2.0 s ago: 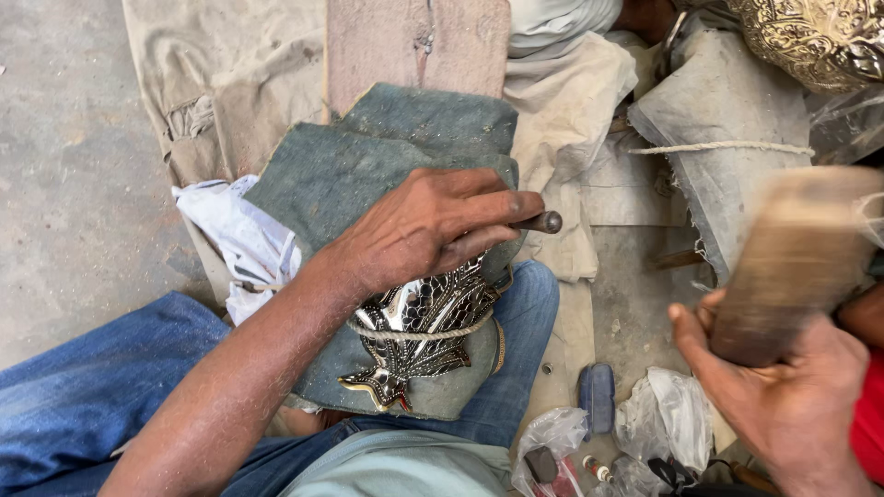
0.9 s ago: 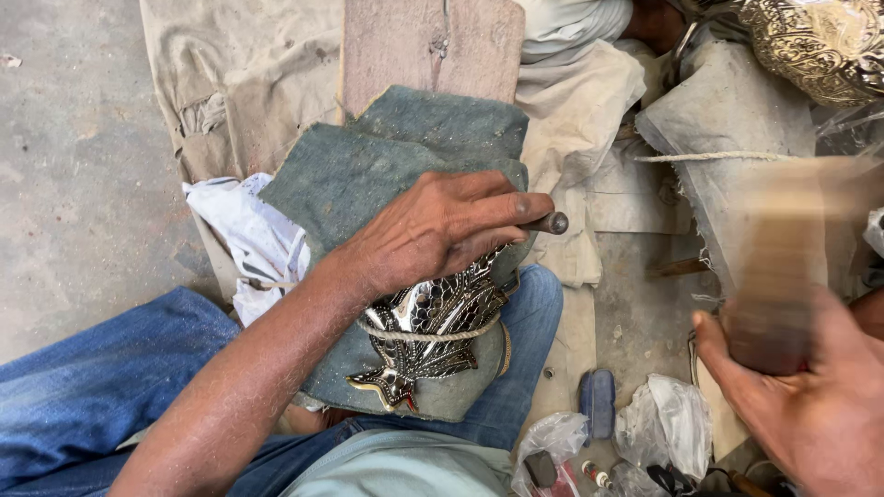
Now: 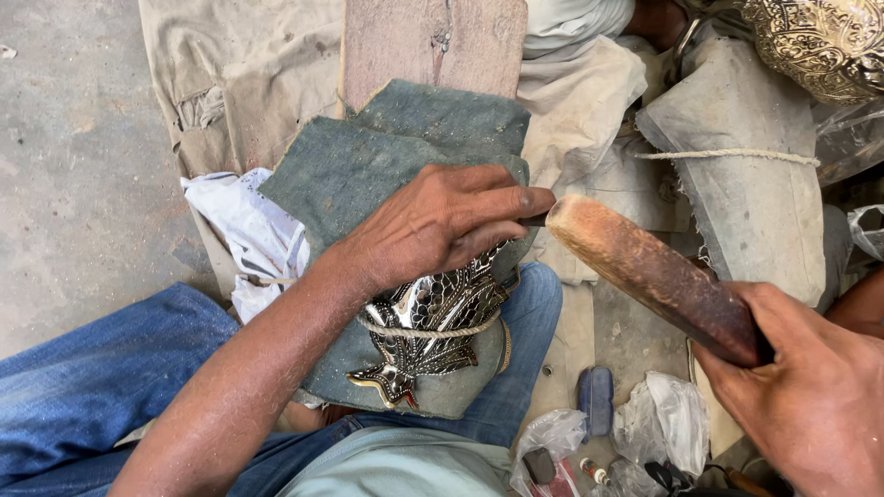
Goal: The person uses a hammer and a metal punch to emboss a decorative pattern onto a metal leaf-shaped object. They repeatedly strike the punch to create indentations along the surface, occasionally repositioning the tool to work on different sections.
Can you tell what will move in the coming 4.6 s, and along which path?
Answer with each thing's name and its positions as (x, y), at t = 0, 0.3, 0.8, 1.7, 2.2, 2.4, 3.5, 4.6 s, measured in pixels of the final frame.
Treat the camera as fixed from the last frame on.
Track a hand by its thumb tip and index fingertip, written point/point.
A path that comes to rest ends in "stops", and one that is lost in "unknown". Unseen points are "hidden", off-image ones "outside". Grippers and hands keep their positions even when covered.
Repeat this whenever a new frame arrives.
wooden mallet stick: (658, 279) (717, 265) (761, 252) (646, 253) hidden hidden hidden hidden
dark metal punch: (529, 218) (533, 216) (538, 213) (507, 221) (422, 320) (451, 335) (444, 342) (434, 335)
left hand: (525, 236)/(553, 199) (524, 235)/(554, 193) (526, 233)/(556, 190) (509, 234)/(517, 205) (442, 346)/(411, 296) (463, 354)/(442, 307) (449, 360)/(426, 318) (446, 347)/(422, 308)
right hand: (701, 337)/(720, 307) (688, 315)/(727, 288) (699, 320)/(735, 293) (627, 315)/(657, 284) (506, 418)/(523, 390) (482, 484)/(512, 403) (465, 423)/(483, 400) outside/(460, 453)

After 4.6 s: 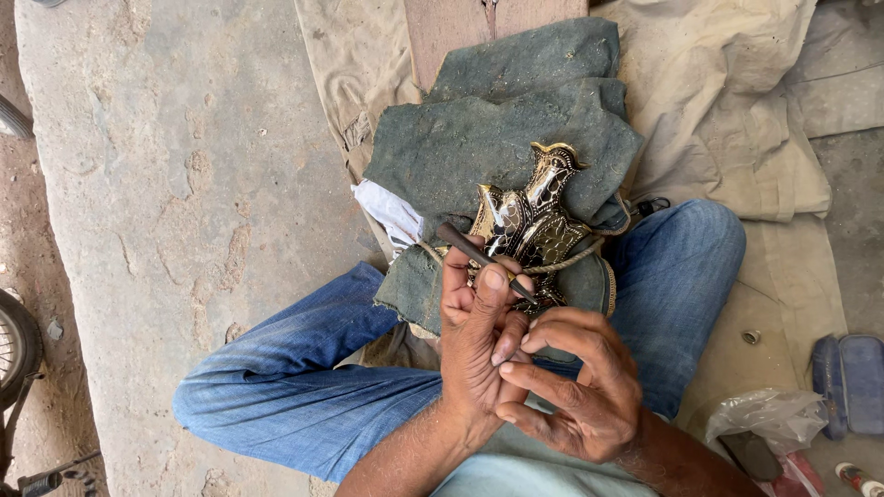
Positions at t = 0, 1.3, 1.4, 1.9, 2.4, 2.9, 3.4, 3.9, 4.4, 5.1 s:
wooden mallet stick: hidden hidden hidden hidden (794, 317) (826, 187) (831, 196) (822, 297) outside outside
dark metal punch: (488, 264) (509, 322) (510, 297) (516, 179) (587, 137) (602, 151) (599, 153) (505, 121) (535, 112) (521, 103)
left hand: (491, 271)/(482, 243) (517, 351)/(505, 318) (592, 468)/(603, 451) (534, 208)/(525, 175) (579, 166)/(590, 118) (579, 173)/(608, 128) (578, 172)/(601, 130) (520, 155)/(514, 118) (545, 151)/(542, 93) (537, 137)/(518, 97)
right hand: (496, 413)/(506, 364) (642, 385)/(644, 361) (734, 291)/(753, 281) (606, 224)/(612, 196) (813, 289)/outside (779, 290)/(863, 195) (794, 267)/(871, 159) (681, 326)/(701, 312) (796, 214)/(828, 161) outside

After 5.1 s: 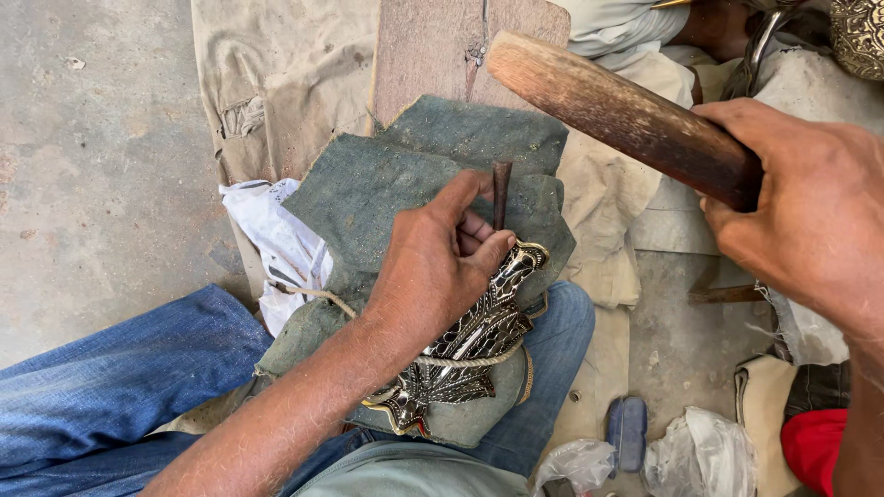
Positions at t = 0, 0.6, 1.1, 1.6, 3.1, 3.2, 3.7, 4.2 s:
wooden mallet stick: (633, 120) (618, 139) (667, 93) (644, 158) (733, 96) (654, 164) (669, 146) (729, 104)
right hand: (709, 188)/(688, 123) (719, 181)/(673, 140) (733, 190)/(706, 139) (748, 200)/(702, 162) (724, 177)/(726, 120) (735, 226)/(699, 176) (739, 209)/(716, 172) (734, 198)/(734, 173)

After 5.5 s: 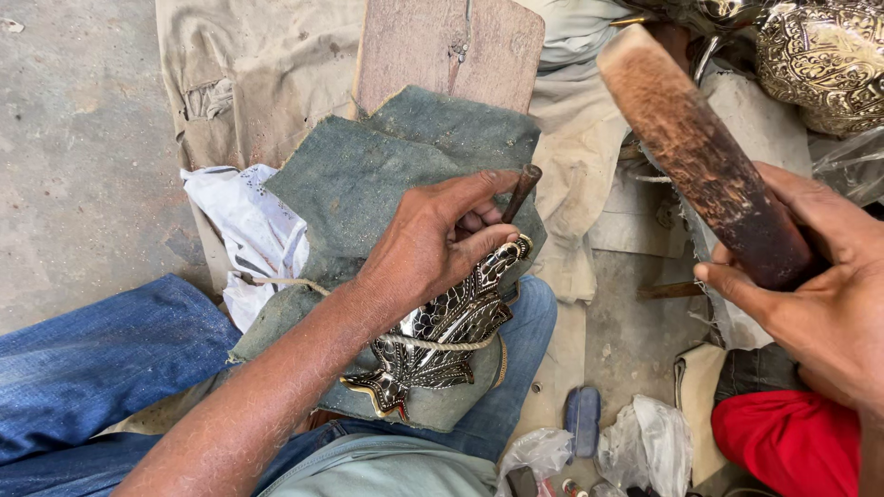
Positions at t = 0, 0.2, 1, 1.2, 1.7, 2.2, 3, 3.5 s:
wooden mallet stick: (707, 159) (704, 188) (697, 184) (779, 120) (756, 120) (699, 181) (757, 107) (739, 112)
right hand: (699, 265)/(720, 166) (743, 268)/(734, 183) (741, 251)/(759, 233) (752, 255)/(777, 249) (739, 230)/(753, 195) (765, 226)/(785, 232) (739, 222)/(766, 217) (747, 223)/(757, 163)

